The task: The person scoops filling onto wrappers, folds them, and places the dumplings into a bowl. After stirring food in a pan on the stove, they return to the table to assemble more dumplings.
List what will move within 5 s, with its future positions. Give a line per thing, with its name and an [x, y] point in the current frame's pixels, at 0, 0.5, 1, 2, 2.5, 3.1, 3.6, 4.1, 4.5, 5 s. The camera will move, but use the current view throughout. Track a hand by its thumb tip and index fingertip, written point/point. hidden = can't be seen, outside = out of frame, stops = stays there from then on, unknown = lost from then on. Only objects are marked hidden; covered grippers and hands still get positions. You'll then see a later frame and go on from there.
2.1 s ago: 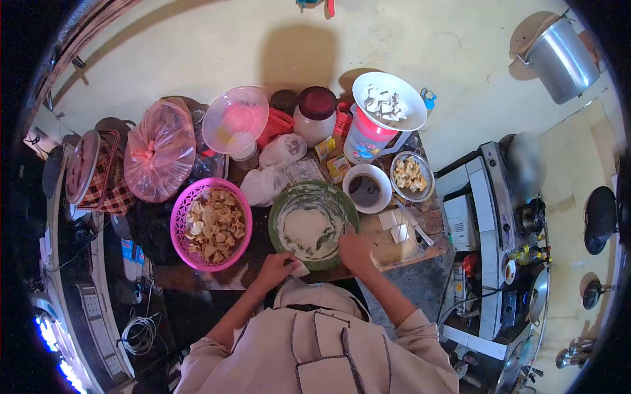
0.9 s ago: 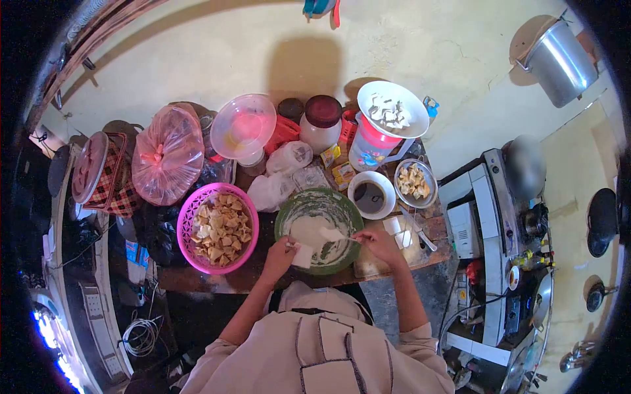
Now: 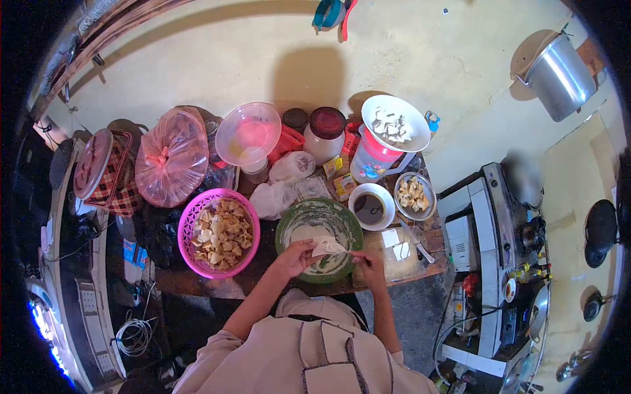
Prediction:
square dumpling wrapper: [325, 247] [330, 240] [330, 239] [329, 235] [325, 235] [325, 248] [331, 247] [328, 232] stops
metal spoon: [344, 251] [349, 244] [348, 243] [347, 245] [357, 251] [350, 256] hidden hidden hidden hidden
left hand: [312, 242]/[316, 241] [324, 245]/[324, 228] [328, 246]/[328, 235] [322, 241]/[323, 227] [318, 239]/[321, 231] [316, 247]/[321, 242] [326, 247]/[326, 241] [325, 235]/[317, 219] [321, 231]/[322, 222] [320, 230]/[323, 223]
right hand: [356, 258]/[352, 254] [361, 255]/[357, 247] [362, 257]/[357, 247] [359, 260]/[355, 250] [370, 261]/[370, 257] [341, 255]/[340, 252] [331, 248]/[345, 233] [339, 249]/[344, 245] [344, 244]/[344, 240] [338, 237]/[348, 227]

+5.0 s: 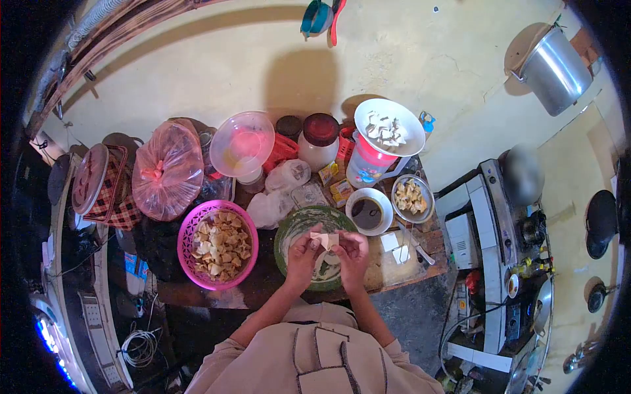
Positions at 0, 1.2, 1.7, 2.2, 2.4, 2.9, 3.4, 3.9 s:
square dumpling wrapper: [325, 240] [327, 242] [328, 245] [328, 242] [328, 245] [330, 247] [333, 250] [337, 252]
left hand: [317, 240]/[319, 233] [320, 246]/[311, 229] [321, 249]/[323, 241] [323, 247]/[320, 241] [320, 248]/[317, 242] [328, 254]/[327, 244] [326, 252]/[328, 244] [329, 256]/[330, 248]

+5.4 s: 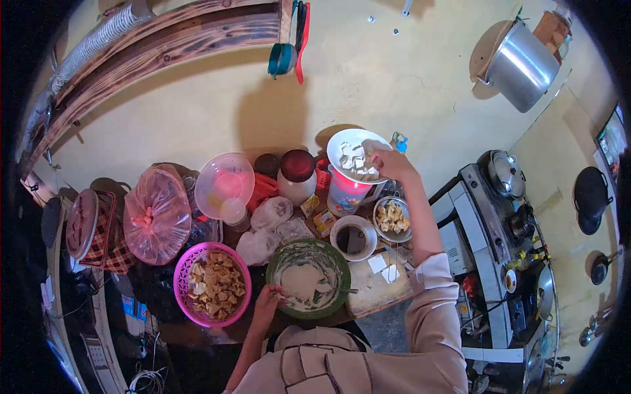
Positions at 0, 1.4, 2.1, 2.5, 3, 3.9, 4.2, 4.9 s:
metal spatula with wooden handle: hidden [556, 308] [556, 301] [562, 301] [565, 293] [568, 288] [564, 300] [567, 291]
left hand: [279, 296]/[280, 290] [446, 314]/[445, 316] [452, 289]/[450, 289] [499, 275]/[500, 276] [466, 291]/[465, 292] [459, 296]/[457, 293] [473, 292]/[472, 291] [460, 296]/[458, 294]
right hand: [379, 167]/[375, 162] [507, 370]/[505, 372] [540, 314]/[539, 320] [550, 314]/[549, 316] [552, 309]/[549, 312] [554, 308]/[551, 310] [546, 319]/[547, 322] [551, 310]/[548, 314]

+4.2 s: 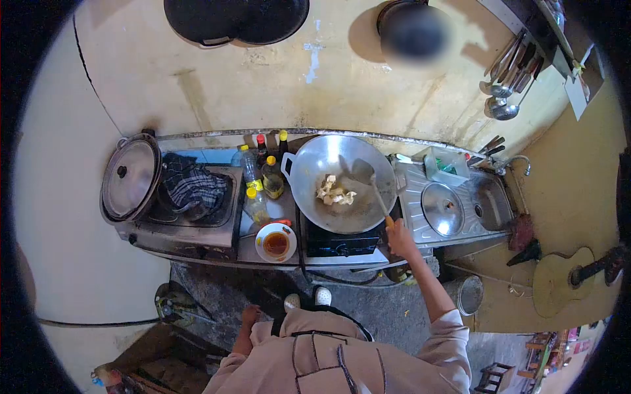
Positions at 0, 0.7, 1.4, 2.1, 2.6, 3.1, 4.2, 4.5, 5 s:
metal spatula with wooden handle: [380, 199] [354, 215] [353, 212] [366, 200] [337, 213] [352, 221] [353, 208] [386, 201] [359, 213]
left hand: [259, 311]/[259, 309] [259, 325]/[256, 323] [261, 329]/[260, 324] [249, 323]/[245, 320] [250, 320]/[248, 316] [249, 320]/[247, 318] [262, 328]/[257, 323] [268, 325]/[265, 317] [272, 326]/[268, 324]
right hand: [389, 228]/[395, 226] [371, 246]/[373, 249] [370, 242]/[372, 244] [377, 230]/[380, 230] [359, 241]/[361, 242] [365, 256]/[372, 253] [375, 237]/[374, 240] [397, 228]/[399, 227] [386, 236]/[384, 241]

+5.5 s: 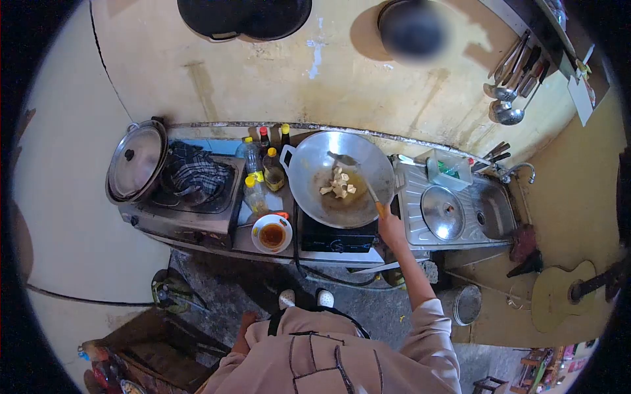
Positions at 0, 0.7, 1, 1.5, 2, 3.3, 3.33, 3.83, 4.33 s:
metal spatula with wooden handle: [372, 191] [367, 195] [374, 197] [356, 197] [358, 198] [366, 211] [366, 211] [366, 211] hidden
left hand: [262, 318]/[259, 312] [255, 314]/[253, 313] [257, 313]/[256, 310] [258, 318]/[256, 314] [253, 317]/[252, 313] [233, 380]/[233, 377] [232, 382]/[232, 379] outside outside
right hand: [383, 218]/[387, 209] [388, 229]/[386, 216] [395, 233]/[395, 223] [377, 229]/[378, 220] [378, 231]/[392, 225] [340, 391]/[347, 388] [339, 392]/[345, 389] outside outside/[273, 393]

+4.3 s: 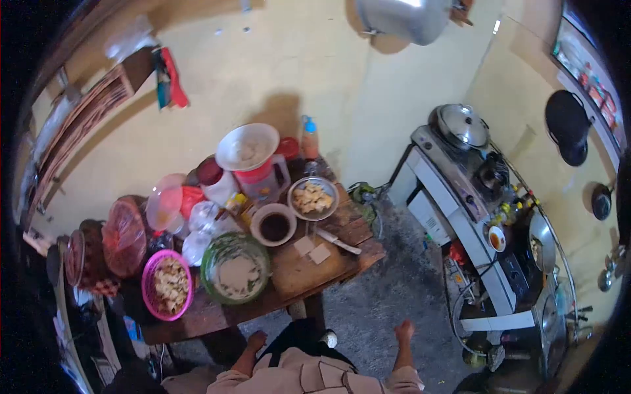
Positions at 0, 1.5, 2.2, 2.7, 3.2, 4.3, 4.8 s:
square dumpling wrapper: [304, 246] [288, 279] [208, 285] [214, 287] [210, 284] stops
metal spoon: hidden [272, 276] [250, 272] [246, 269] [245, 276] [245, 285] [246, 276]
left hand: [266, 339]/[268, 336] [219, 291]/[222, 281] [206, 285]/[205, 284] [211, 286]/[210, 285] [207, 282]/[209, 282] stops
right hand: [397, 323]/[399, 325] [294, 284]/[297, 274] [255, 268]/[263, 254] [251, 271]/[254, 269] [253, 281]/[247, 275] [252, 290]/[248, 285] [255, 281]/[252, 278]

